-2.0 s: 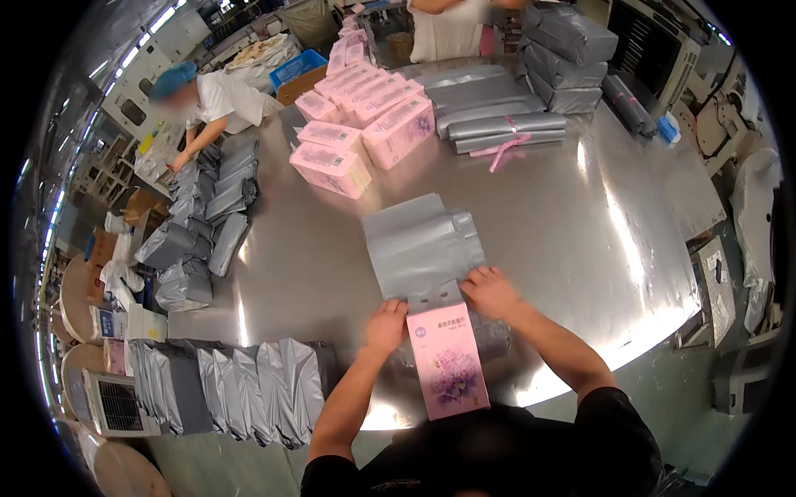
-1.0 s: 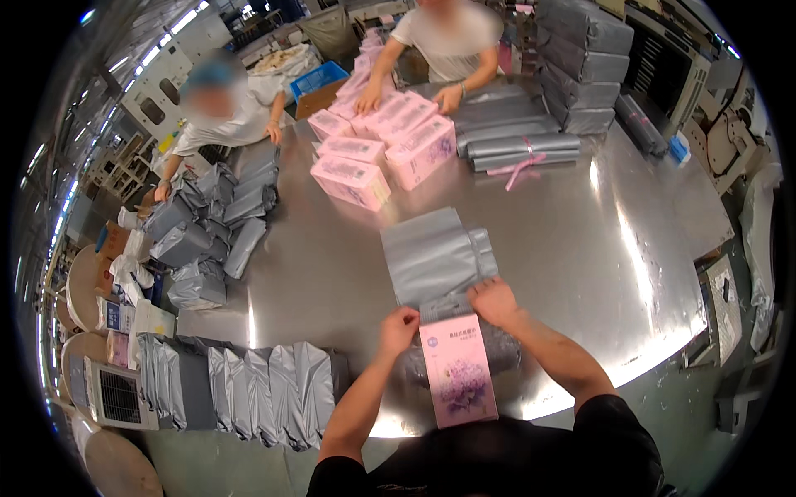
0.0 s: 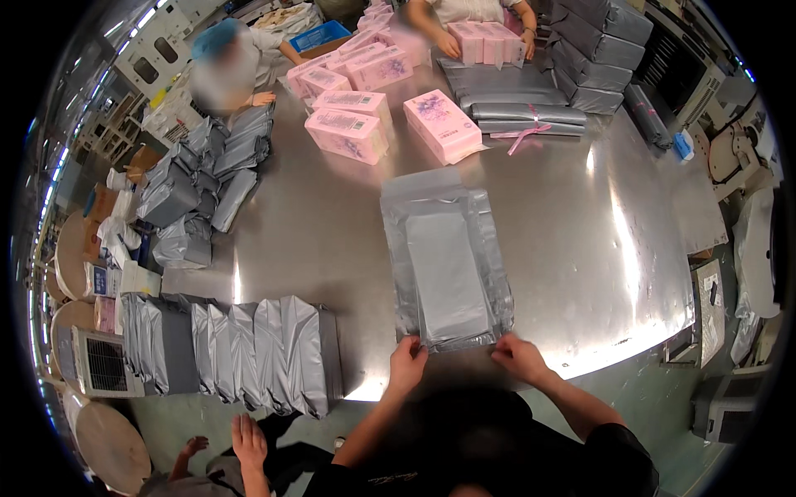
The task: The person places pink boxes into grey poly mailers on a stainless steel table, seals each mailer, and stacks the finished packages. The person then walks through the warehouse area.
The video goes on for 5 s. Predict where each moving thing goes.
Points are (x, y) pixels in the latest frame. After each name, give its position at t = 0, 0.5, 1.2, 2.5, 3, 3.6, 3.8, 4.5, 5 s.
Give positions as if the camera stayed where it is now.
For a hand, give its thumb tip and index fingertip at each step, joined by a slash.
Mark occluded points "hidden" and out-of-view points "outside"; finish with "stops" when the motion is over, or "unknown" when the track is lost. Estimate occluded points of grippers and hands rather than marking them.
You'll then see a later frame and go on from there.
grey poly mailer: (445, 271) (445, 269) (443, 271) (328, 333) (273, 312) (270, 351) (262, 348) (226, 352) (226, 352)
pink floral box: (442, 125) (442, 125) (442, 125) (442, 125) (442, 125) (442, 125) (442, 125) (450, 129) (434, 110)
left hand: (425, 346)/(419, 340) (422, 352)/(425, 352) (412, 349)/(424, 340) (291, 390)/(274, 375) (312, 356)/(275, 343) (304, 397)/(270, 383) (282, 390)/(251, 378) (393, 313)/(372, 288) (439, 150)/(420, 129)
right hand: (490, 357)/(493, 349) (429, 351)/(429, 348) (508, 331)/(489, 329) (351, 367)/(360, 323) (295, 325)/(299, 315) (298, 382)/(298, 370) (313, 377)/(310, 370) (461, 133)/(482, 129) (458, 142)/(472, 128)

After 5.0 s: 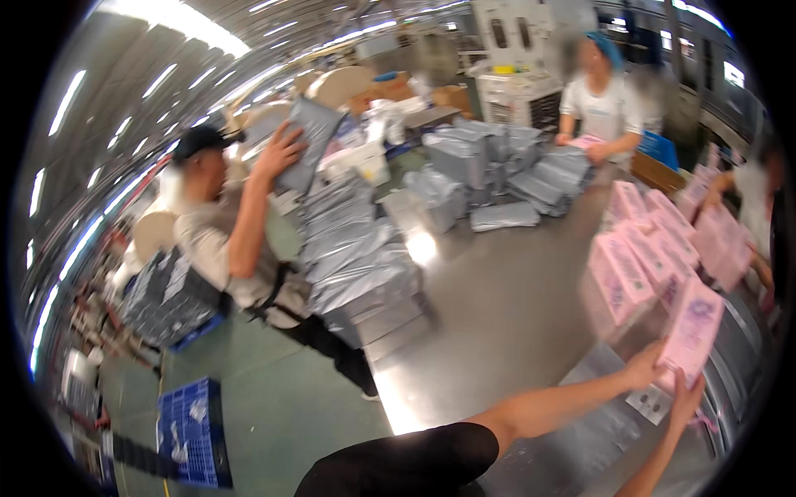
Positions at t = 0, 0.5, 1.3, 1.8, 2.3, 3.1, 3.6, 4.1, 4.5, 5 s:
pink floral box: (690, 333) (462, 457) (388, 477) outside (445, 480) hidden hidden hidden hidden hidden
left hand: (661, 370)/(670, 340) (432, 489)/(414, 437) outside/(356, 474) (382, 474)/(399, 459) (399, 450)/(413, 434) outside (204, 496)/outside (173, 463)/(177, 465) (140, 438)/(142, 440) (129, 415)/(131, 417)
right hand: (674, 374)/(691, 374) (435, 442)/(454, 415) (412, 476)/(414, 461) outside outside (208, 464)/(212, 458) (166, 452)/(168, 452) (198, 406)/(201, 406) (166, 406)/(170, 406) (130, 367)/(131, 367)

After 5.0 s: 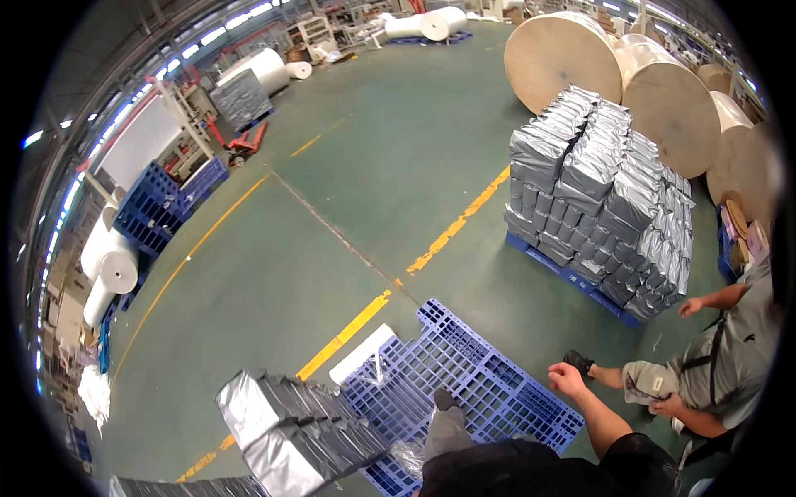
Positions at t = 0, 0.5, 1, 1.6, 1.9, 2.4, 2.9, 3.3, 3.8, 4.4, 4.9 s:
left hand: (433, 471)/(433, 471) (333, 271)/(336, 272) (356, 156)/(359, 159) (289, 166)/(292, 171) (257, 195)/(260, 200) (211, 222)/(213, 226) (152, 250)/(155, 256) (123, 311)/(125, 314) (104, 360)/(107, 361) (94, 410)/(96, 411) (95, 446)/(97, 447)
right hand: (550, 378)/(549, 374) (464, 280)/(467, 286) (334, 78)/(330, 75) (363, 155)/(366, 160) (316, 138)/(320, 142) (233, 183)/(234, 183) (158, 228)/(161, 229) (127, 282)/(129, 283) (108, 332)/(111, 332) (96, 391)/(99, 391) (96, 425)/(98, 425)

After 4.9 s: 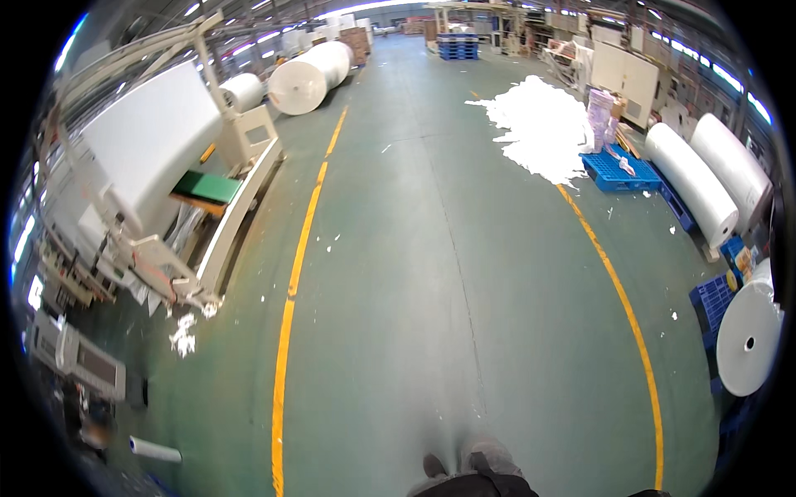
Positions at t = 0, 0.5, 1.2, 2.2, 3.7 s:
left hand: (412, 468)/(410, 466) (388, 252)/(388, 259) (371, 119)/(371, 124) (373, 83)/(374, 86) (368, 71)/(368, 72)
right hand: (517, 473)/(518, 469) (485, 311)/(486, 314) (414, 134)/(414, 139) (395, 79)/(395, 81) (388, 65)/(389, 66)

